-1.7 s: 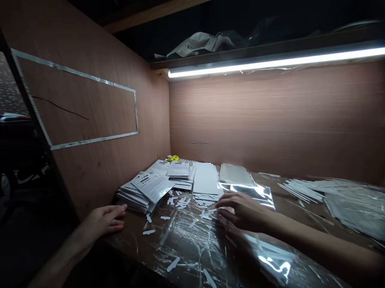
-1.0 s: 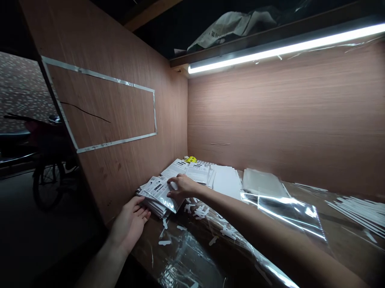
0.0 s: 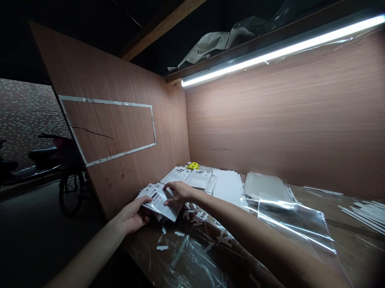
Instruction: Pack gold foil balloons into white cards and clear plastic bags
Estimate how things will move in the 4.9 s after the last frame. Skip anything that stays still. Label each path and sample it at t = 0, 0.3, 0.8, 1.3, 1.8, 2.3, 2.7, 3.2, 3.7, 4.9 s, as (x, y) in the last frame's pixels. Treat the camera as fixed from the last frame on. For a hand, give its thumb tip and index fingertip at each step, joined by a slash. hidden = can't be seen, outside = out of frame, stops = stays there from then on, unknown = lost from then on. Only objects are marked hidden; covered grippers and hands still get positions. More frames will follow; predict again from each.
stack of packaged gold foil balloons: (159, 202) (158, 200) (151, 210) (139, 221) (180, 212) (283, 225) (293, 231) (306, 284) (304, 262) (315, 283)
left hand: (154, 201)/(151, 199) (155, 199)/(154, 194) (151, 205)/(149, 200) (134, 217)/(135, 213) (173, 207)/(171, 198) (302, 258)/(285, 227) (315, 268)/(295, 237) (304, 247)/(316, 269) (269, 214)/(257, 231) outside/(292, 255)
right hand: (164, 208)/(163, 190) (165, 210)/(164, 189) (161, 215)/(159, 195) (165, 198)/(164, 198) (188, 214)/(189, 189) (311, 272)/(302, 230) (324, 269)/(308, 234) outside/(330, 253) outside/(348, 264) outside/(350, 280)

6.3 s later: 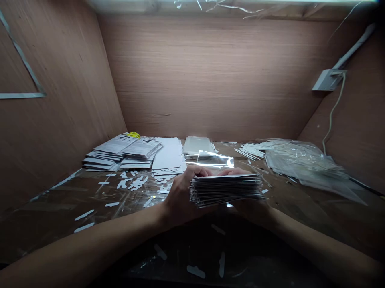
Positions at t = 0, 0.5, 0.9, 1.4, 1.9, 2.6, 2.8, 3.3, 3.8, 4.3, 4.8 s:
stack of packaged gold foil balloons: (226, 190) (224, 190) (221, 189) (220, 189) (220, 197) (221, 193) (221, 184) (226, 176) (221, 191) (216, 194) (214, 195)
left hand: (220, 202)/(208, 179) (218, 200)/(208, 178) (216, 199)/(209, 178) (215, 198)/(209, 178) (215, 210)/(207, 182) (216, 205)/(208, 176) (216, 197)/(207, 165) (198, 193)/(198, 175) (199, 191)/(219, 181) (199, 182)/(212, 179) (197, 178)/(205, 180)
right hand: (224, 196)/(222, 182) (224, 196)/(227, 179) (224, 200)/(230, 177) (223, 200)/(226, 178) (231, 208)/(239, 181) (229, 202)/(236, 178) (227, 194)/(231, 174) (227, 185)/(226, 177) (228, 196)/(231, 181) (225, 201)/(231, 177) (224, 194)/(249, 164)

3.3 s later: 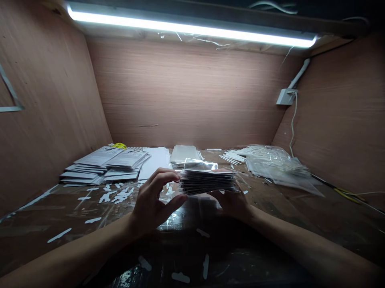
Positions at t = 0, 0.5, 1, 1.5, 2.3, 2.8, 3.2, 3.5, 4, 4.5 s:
stack of packaged gold foil balloons: (208, 182) (202, 195) (198, 198) (196, 199) (196, 199) (199, 198) (218, 166) (232, 156) (236, 158) (231, 162)
single white balloon packet: hidden hidden hidden (197, 181) (195, 180) (147, 138) (97, 205) (82, 208) stops
clear plastic bag: (189, 210) (189, 210) (189, 210) (189, 210) (189, 210) (189, 210) (189, 210) (189, 210) (220, 205) (212, 206)
left hand: (181, 198)/(180, 181) (181, 196)/(197, 185) (180, 188)/(193, 184) (179, 184)/(187, 186) (177, 182)/(184, 186) (122, 157)/(134, 141) (94, 221)/(103, 207) (180, 208)/(187, 203) (208, 206)/(211, 197) (195, 188)/(199, 191)
right hand: (209, 190)/(208, 182) (210, 200)/(211, 185) (207, 205)/(210, 181) (206, 199)/(223, 169) (209, 195)/(214, 179) (212, 203)/(208, 195) (221, 168)/(227, 163) (236, 151)/(237, 149) (239, 151)/(241, 151) (235, 155)/(237, 153)

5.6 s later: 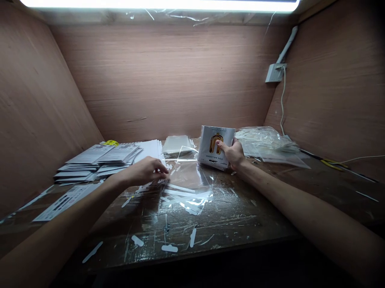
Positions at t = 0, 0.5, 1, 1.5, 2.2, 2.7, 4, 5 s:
stack of packaged gold foil balloons: (216, 147) (215, 147) (215, 147) (215, 147) (206, 147) (193, 164) (193, 160) (196, 153)
left hand: (166, 177)/(168, 177) (170, 183)/(175, 186) (141, 160)/(143, 157) (185, 190)/(187, 187) (188, 162)/(181, 158) (193, 174)/(186, 158) (194, 179)/(193, 164) (188, 176)/(187, 162)
right hand: (217, 141)/(222, 137) (216, 143)/(222, 137) (216, 143)/(221, 136) (215, 142)/(219, 138) (209, 144)/(209, 140) (194, 167)/(196, 155) (196, 160)/(197, 151) (196, 162)/(200, 152)

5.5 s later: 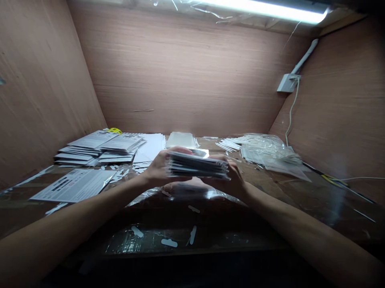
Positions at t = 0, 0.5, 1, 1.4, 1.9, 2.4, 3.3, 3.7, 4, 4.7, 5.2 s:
stack of packaged gold foil balloons: (197, 166) (197, 173) (195, 181) (195, 180) (196, 178) (201, 169) (200, 171) (200, 172) (198, 170) (196, 162) (197, 161)
left hand: (192, 177)/(193, 159) (193, 187)/(198, 166) (192, 193)/(198, 170) (191, 192)/(198, 170) (194, 188)/(198, 170) (199, 179)/(201, 164) (198, 182)/(200, 166) (196, 183)/(200, 165) (197, 181)/(198, 163) (197, 173)/(193, 160) (196, 177)/(194, 165)
right hand: (201, 179)/(204, 163) (201, 182)/(201, 166) (206, 179)/(201, 168) (205, 180)/(202, 164) (203, 181)/(200, 166) (206, 179)/(232, 149) (208, 181)/(222, 162) (207, 180)/(218, 165) (204, 178)/(216, 162) (203, 168)/(215, 146) (199, 173)/(198, 163)

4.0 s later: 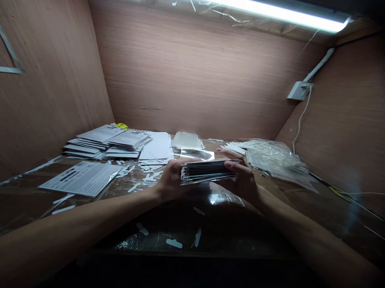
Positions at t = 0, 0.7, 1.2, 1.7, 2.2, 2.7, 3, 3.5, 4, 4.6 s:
stack of packaged gold foil balloons: (208, 171) (204, 163) (205, 162) (239, 136) (226, 147) (221, 151) (220, 152) (236, 141) (239, 146) (244, 155)
clear plastic bag: (211, 194) (211, 194) (211, 194) (215, 184) (215, 186) (214, 189) (214, 190) (209, 188) (199, 185) (197, 185)
left hand: (206, 182)/(207, 165) (205, 175)/(200, 161) (203, 179)/(201, 166) (202, 200)/(202, 194) (204, 194)/(203, 191) (201, 187)/(203, 189) (202, 185)/(204, 187) (202, 169)/(198, 176) (209, 170)/(205, 178) (191, 154)/(204, 163)
right hand: (212, 181)/(229, 165) (212, 170)/(225, 148) (207, 174)/(206, 164) (240, 143)/(242, 137) (227, 153)/(229, 146) (222, 158)/(223, 148) (223, 158)/(223, 145) (240, 152)/(236, 144) unknown

